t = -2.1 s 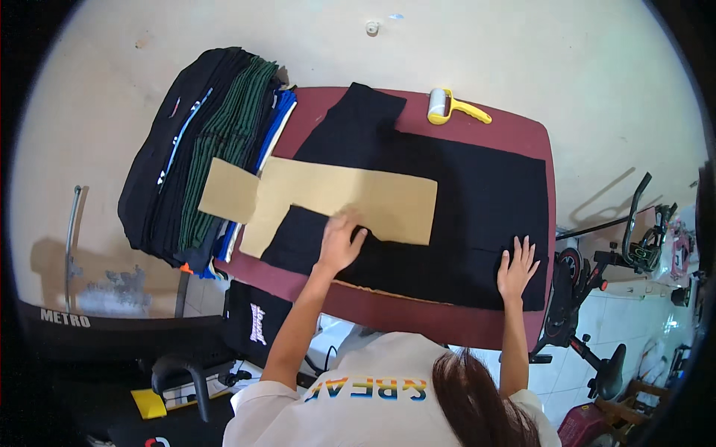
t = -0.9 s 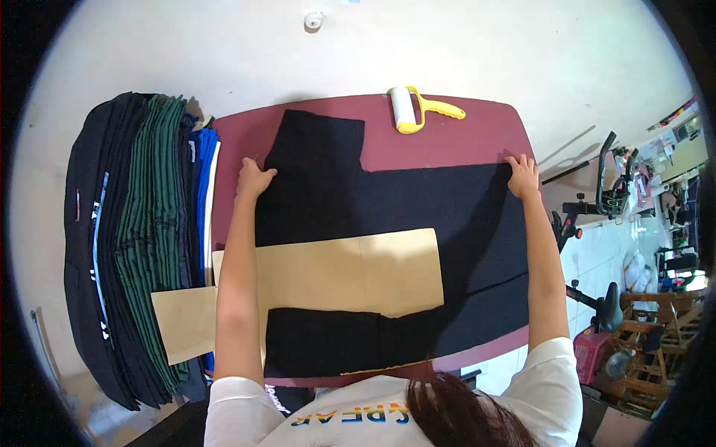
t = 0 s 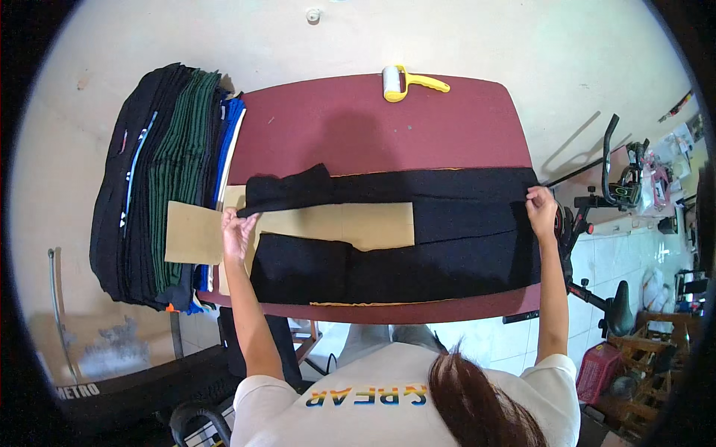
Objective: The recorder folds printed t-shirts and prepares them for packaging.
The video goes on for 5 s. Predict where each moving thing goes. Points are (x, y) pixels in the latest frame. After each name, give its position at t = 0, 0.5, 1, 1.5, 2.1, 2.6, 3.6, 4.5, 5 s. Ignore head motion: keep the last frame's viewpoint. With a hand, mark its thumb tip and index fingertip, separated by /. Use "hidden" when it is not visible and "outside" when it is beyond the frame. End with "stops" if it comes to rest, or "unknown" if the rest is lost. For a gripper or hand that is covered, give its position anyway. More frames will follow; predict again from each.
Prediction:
black t-shirt with colorful print: (420, 235) (385, 252) (374, 250) (368, 230) (386, 249) (391, 248) (384, 236) (410, 239) (435, 228)
tan cardboard folding board: (296, 226) (296, 226) (296, 226) (296, 226) (248, 237) (235, 234) (150, 163) (138, 164) (138, 164)
left hand: (242, 219)/(234, 211) (259, 231)/(260, 232) (272, 209)/(267, 223) (273, 220)/(273, 229) (233, 268)/(231, 272) (218, 250)/(219, 259) (83, 254)/(85, 257) (424, 204)/(411, 178) (509, 197)/(498, 169)
right hand: (531, 199)/(531, 196) (518, 219)/(515, 215) (326, 184)/(338, 184) (347, 209)/(356, 223) (452, 226)/(458, 220) (442, 225)/(452, 210) (446, 225)/(455, 210) (458, 252)/(471, 232) (500, 273)/(511, 254)

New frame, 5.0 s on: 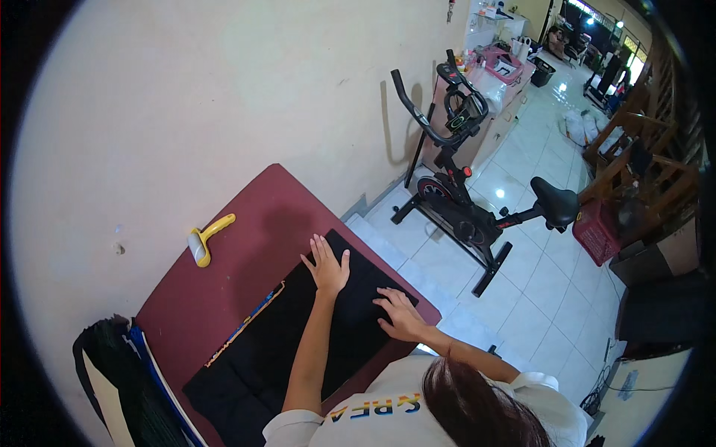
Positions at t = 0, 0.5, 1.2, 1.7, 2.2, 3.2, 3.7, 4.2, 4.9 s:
black t-shirt with colorful print: (300, 335) (298, 332) (262, 366) (244, 388) (255, 381) (270, 381) (273, 381) (277, 382) (280, 379)
left hand: (345, 252)/(318, 238) (332, 242)/(328, 229) (238, 309)/(247, 294) (185, 367)/(195, 350) (216, 361)/(212, 355) (214, 370)/(211, 367) (216, 377)/(211, 373) (269, 429)/(267, 427) (271, 433)/(268, 437)
right hand: (382, 320)/(376, 301) (396, 307)/(404, 287) (291, 407)/(290, 401) (262, 440)/(255, 435) (280, 431)/(271, 423) (284, 438)/(279, 434) outside/(276, 439) (350, 410)/(349, 401) (352, 402)/(361, 402)

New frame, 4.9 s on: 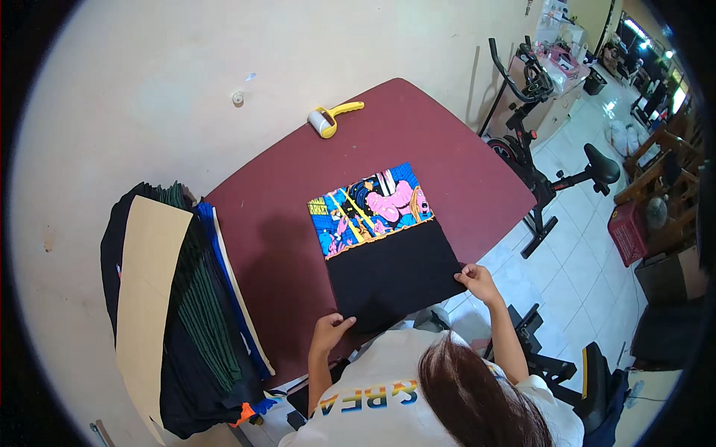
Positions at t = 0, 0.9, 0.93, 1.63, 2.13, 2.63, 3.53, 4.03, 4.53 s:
black t-shirt with colorful print: (386, 246) (397, 296) (396, 300) (388, 256) (386, 268) (386, 314) (370, 347) (378, 337) (380, 333)
left hand: (352, 320)/(344, 329) (305, 295)/(313, 289) (289, 300)/(303, 291) (346, 286)/(329, 286) (354, 304)/(345, 296) (409, 353)/(394, 349) (401, 377)/(391, 370) (413, 359)/(412, 354) (431, 337)/(437, 344)
right hand: (454, 278)/(462, 279) (480, 246)/(469, 255) (492, 244)/(478, 252) (443, 250)/(449, 245) (424, 245)/(417, 233) (384, 272)/(371, 270) (341, 323)/(332, 322) (355, 308)/(352, 302) (388, 284)/(377, 275)

